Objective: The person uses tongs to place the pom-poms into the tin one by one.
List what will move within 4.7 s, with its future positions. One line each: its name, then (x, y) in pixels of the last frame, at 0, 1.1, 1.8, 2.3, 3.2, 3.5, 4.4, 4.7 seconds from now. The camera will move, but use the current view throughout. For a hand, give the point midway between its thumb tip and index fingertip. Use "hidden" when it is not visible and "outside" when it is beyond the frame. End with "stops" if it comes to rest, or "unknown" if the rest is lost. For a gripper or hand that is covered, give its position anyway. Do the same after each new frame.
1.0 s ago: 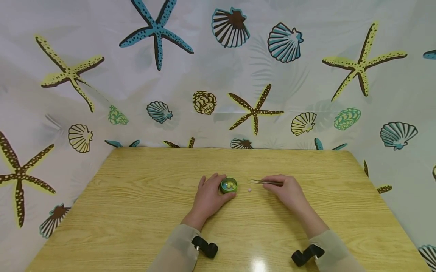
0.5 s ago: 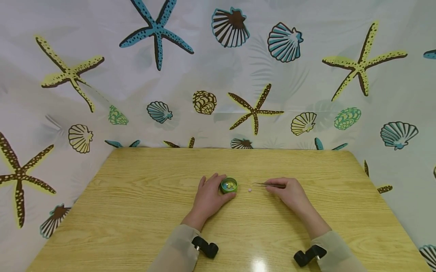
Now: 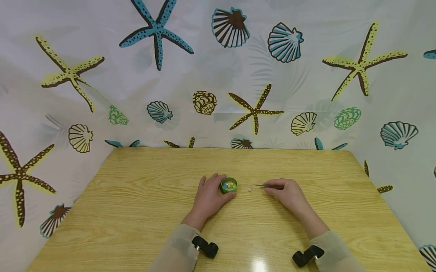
metal tweezers: (268, 187) (265, 188) (265, 187) (266, 184) (254, 177) (251, 178) (250, 179) (254, 179)
small pale pink pom-pom: (249, 190) (249, 189) (248, 189) (249, 185) (236, 177) (233, 179) hidden hidden
right hand: (248, 182) (247, 183) (247, 183) (247, 180) (236, 173) (233, 175) (232, 176) (236, 175)

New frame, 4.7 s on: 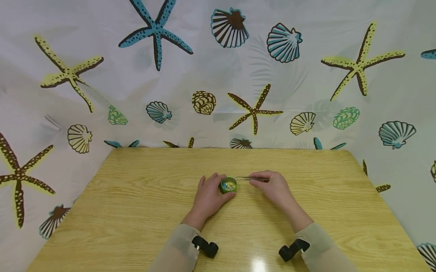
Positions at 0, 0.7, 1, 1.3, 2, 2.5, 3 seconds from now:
metal tweezers: (253, 178) (270, 178) (277, 177) (285, 176) (293, 176) stops
right hand: (236, 175) (250, 173) (257, 172) (264, 172) (272, 172) stops

